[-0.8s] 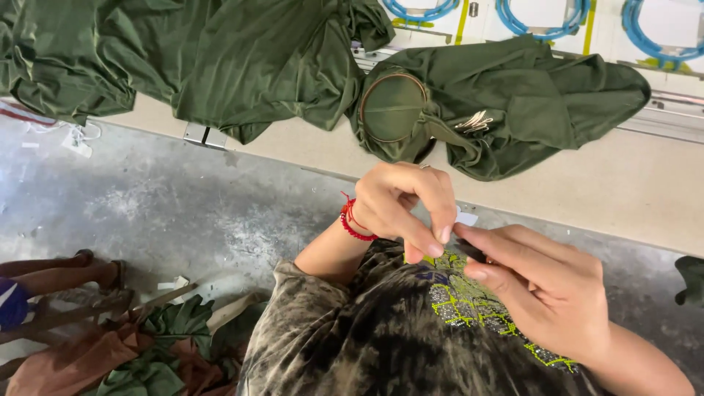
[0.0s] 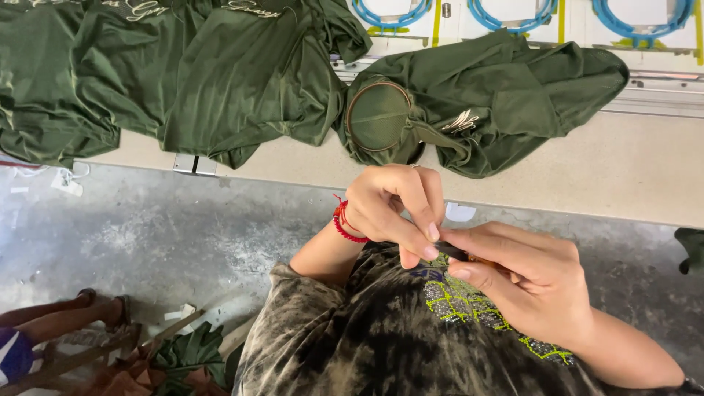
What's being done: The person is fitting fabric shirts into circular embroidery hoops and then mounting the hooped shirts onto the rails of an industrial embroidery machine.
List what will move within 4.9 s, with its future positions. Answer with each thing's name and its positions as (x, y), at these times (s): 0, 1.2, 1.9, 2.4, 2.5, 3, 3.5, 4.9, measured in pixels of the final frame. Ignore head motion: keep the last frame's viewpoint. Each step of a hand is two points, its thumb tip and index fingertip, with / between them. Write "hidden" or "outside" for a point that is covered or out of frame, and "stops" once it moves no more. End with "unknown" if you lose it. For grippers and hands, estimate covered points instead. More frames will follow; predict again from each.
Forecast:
orange-handled thread snips: (473, 259) (499, 155) (482, 114) (479, 90) (479, 83) (462, 54) (462, 67) (494, 82)
left hand: (418, 261)/(429, 256) (423, 167)/(419, 161) (440, 155)/(438, 141) (440, 123)/(433, 116) (439, 123)/(444, 103) (418, 83)/(412, 81) (414, 66)/(395, 64) (448, 79)/(432, 78)
right hand: (457, 267)/(448, 239) (464, 170)/(457, 136) (458, 107)/(443, 114) (455, 84)/(442, 90) (461, 77)/(446, 82) (441, 54)/(431, 43) (437, 70)/(433, 55) (479, 69)/(465, 69)

